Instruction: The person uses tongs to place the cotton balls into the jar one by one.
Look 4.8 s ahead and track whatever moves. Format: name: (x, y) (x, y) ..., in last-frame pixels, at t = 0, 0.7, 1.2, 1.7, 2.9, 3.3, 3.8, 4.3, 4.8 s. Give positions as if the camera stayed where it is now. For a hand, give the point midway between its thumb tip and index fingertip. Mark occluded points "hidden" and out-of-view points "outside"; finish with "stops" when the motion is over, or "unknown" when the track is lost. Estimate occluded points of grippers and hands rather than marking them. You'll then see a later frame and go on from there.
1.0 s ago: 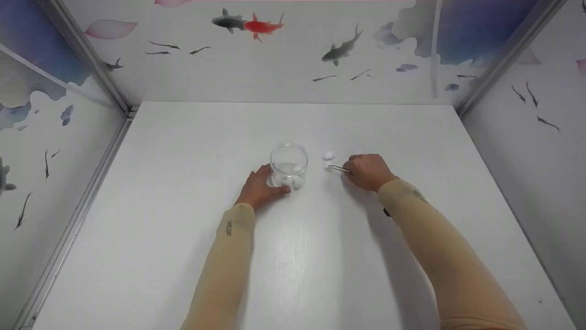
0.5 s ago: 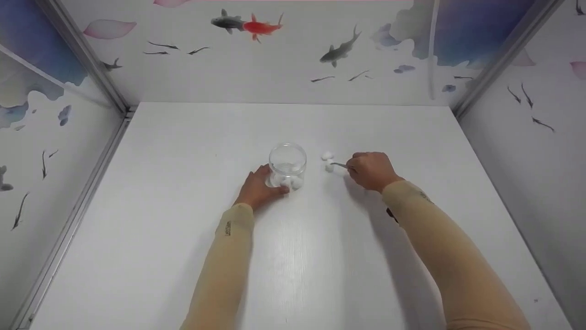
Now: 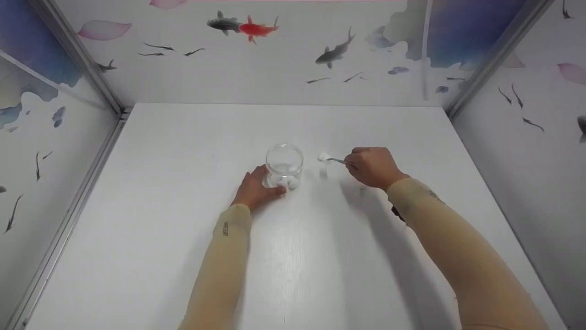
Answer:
metal tongs: (338, 160) (314, 154) (308, 162) (308, 162) (335, 157) stops
white cotton ball: (322, 158) (300, 152) (291, 163) hidden hidden hidden hidden hidden hidden
right hand: (350, 165) (328, 159) (320, 166) (320, 166) (344, 162) stops

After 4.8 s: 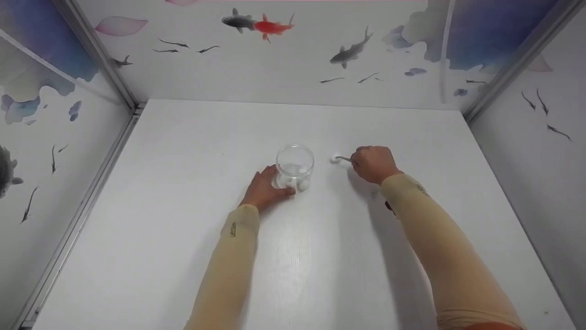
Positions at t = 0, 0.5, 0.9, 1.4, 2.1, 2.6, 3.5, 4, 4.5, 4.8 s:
metal tongs: (346, 159) (346, 156) (332, 154) (319, 161) (316, 163) (319, 162) (344, 173) (336, 182) stops
white cotton ball: (335, 158) (334, 151) (319, 150) (305, 159) hidden hidden hidden hidden hidden hidden
right hand: (357, 163) (357, 161) (344, 159) (331, 166) (329, 168) (331, 167) (355, 179) (347, 187) stops

